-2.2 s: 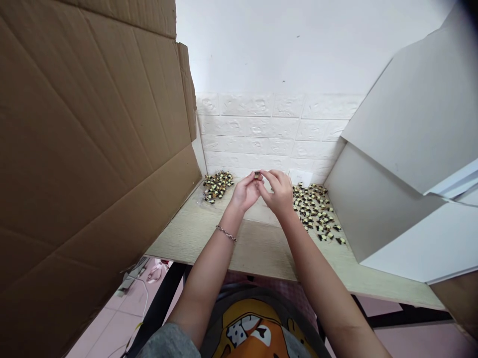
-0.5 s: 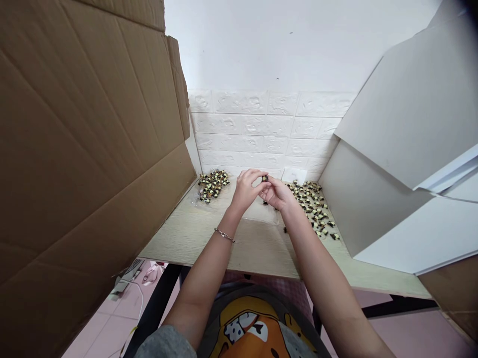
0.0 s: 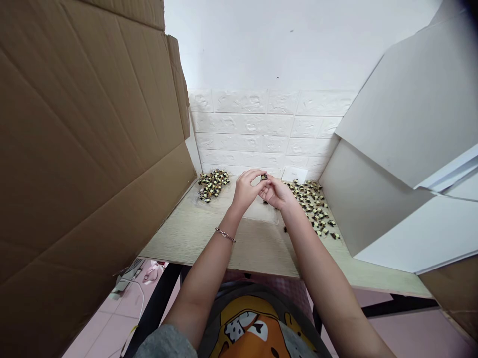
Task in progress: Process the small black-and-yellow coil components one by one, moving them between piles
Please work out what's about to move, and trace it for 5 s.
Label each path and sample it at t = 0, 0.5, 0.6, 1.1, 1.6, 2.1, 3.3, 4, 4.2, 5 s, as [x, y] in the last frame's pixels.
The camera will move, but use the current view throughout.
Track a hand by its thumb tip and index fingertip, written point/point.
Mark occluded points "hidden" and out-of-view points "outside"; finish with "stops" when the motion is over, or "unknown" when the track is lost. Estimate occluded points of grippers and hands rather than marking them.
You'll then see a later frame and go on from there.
right hand: [265, 173]/[266, 178] [274, 169]/[266, 172] [276, 167]/[265, 172] [277, 167]/[265, 172] [266, 173]/[262, 172] [267, 172]/[265, 174] [268, 172]/[264, 175] [269, 173]/[267, 177] [272, 172]/[268, 176] [274, 170]/[270, 173]

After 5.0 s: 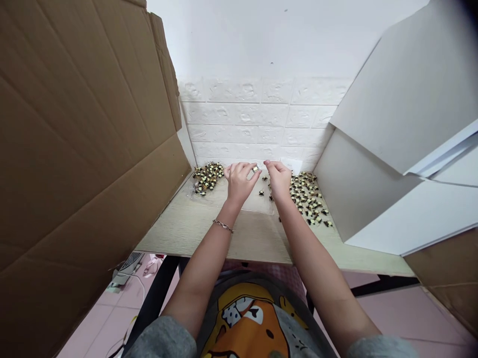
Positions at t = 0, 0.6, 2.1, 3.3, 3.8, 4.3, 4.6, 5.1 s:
small black-and-yellow coil: [255, 169] [255, 169] [255, 168] [249, 166] [248, 169] [244, 164] [243, 161] [249, 166]
left hand: [260, 171]/[257, 166] [260, 170]/[257, 166] [261, 171]/[258, 166] [253, 168]/[251, 164] [252, 172]/[249, 168] [247, 167]/[249, 165] [245, 164]/[250, 160] [246, 160]/[250, 165]
right hand: [268, 161]/[264, 165] [267, 161]/[261, 163] [263, 162]/[261, 166] [255, 155]/[257, 162] [252, 160]/[253, 166] [248, 163]/[248, 166] [244, 169]/[244, 172] [257, 163]/[254, 161]

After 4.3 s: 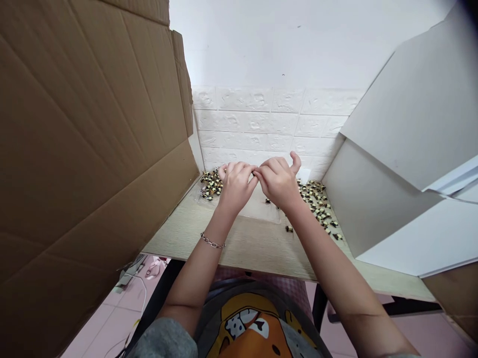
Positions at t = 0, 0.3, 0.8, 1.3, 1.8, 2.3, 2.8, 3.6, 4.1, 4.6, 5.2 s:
small black-and-yellow coil: [255, 172] [254, 169] [261, 175] [266, 179] [267, 180] [267, 179] [265, 174] [265, 174] [266, 177] stops
left hand: [257, 175]/[259, 173] [255, 171]/[260, 168] [257, 169]/[261, 174] [264, 174]/[265, 179] [267, 176]/[269, 182] [267, 176]/[270, 180] [268, 178]/[268, 176] [266, 179]/[269, 173] [266, 181]/[271, 173] [270, 182]/[269, 175] [272, 182]/[271, 177]
right hand: [258, 171]/[259, 174] [256, 177]/[254, 180] [268, 172]/[265, 170] [273, 177]/[267, 176] [274, 181]/[268, 178] [272, 179]/[267, 180] [274, 180]/[267, 178] [269, 174]/[268, 186] [267, 183]/[275, 193] [275, 182]/[280, 196] [276, 185]/[282, 201]

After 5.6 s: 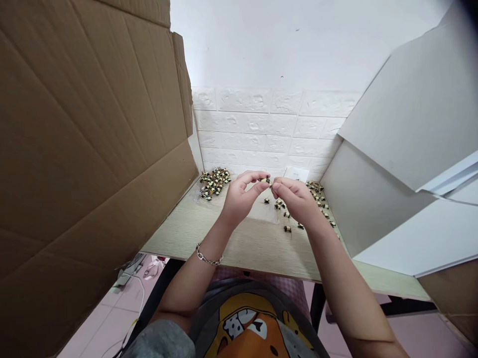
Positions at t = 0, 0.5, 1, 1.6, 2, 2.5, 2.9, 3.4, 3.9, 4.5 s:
small black-and-yellow coil: [267, 180] [266, 179] [256, 174] [261, 178] [257, 177] [256, 181] [257, 186] [258, 186] [258, 187] [260, 181]
left hand: [268, 182]/[270, 178] [263, 176]/[268, 178] [256, 173]/[258, 172] [262, 179]/[263, 175] [257, 175]/[259, 173] [252, 175]/[257, 181] [252, 181]/[259, 186] [257, 186]/[263, 185] [258, 190]/[259, 185] [255, 177]/[263, 182]
right hand: [274, 184]/[279, 199] [273, 182]/[284, 195] [276, 174]/[274, 184] [269, 177]/[268, 187] [268, 176]/[267, 183] [268, 178]/[267, 181] [270, 177]/[268, 181] [266, 180]/[265, 184] [266, 187]/[268, 191] [270, 183]/[268, 187]

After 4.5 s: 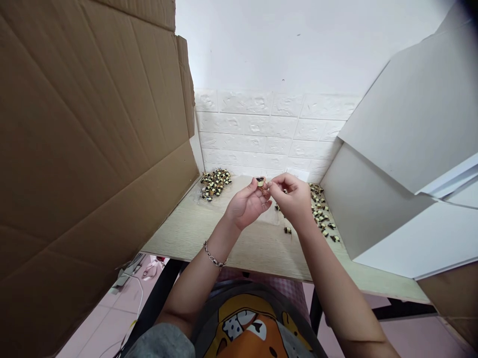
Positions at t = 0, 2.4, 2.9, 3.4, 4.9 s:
left hand: [256, 178]/[264, 183] [251, 177]/[260, 182] [251, 178]/[260, 182] [251, 179]/[259, 179] [262, 185]/[267, 178]

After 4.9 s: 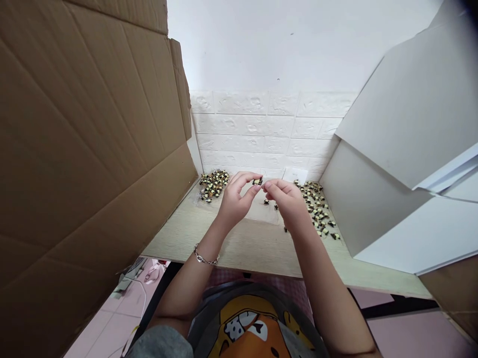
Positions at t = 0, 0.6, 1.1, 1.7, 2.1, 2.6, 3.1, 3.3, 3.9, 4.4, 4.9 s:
right hand: [266, 183]/[262, 190] [270, 184]/[269, 188] [272, 186]/[270, 188] [278, 181]/[273, 176] [268, 183]/[264, 180] [268, 185]/[262, 184] [272, 183]/[268, 190] [273, 182]/[270, 192] [273, 182]/[270, 175] [271, 180]/[267, 180] [272, 179]/[269, 185]

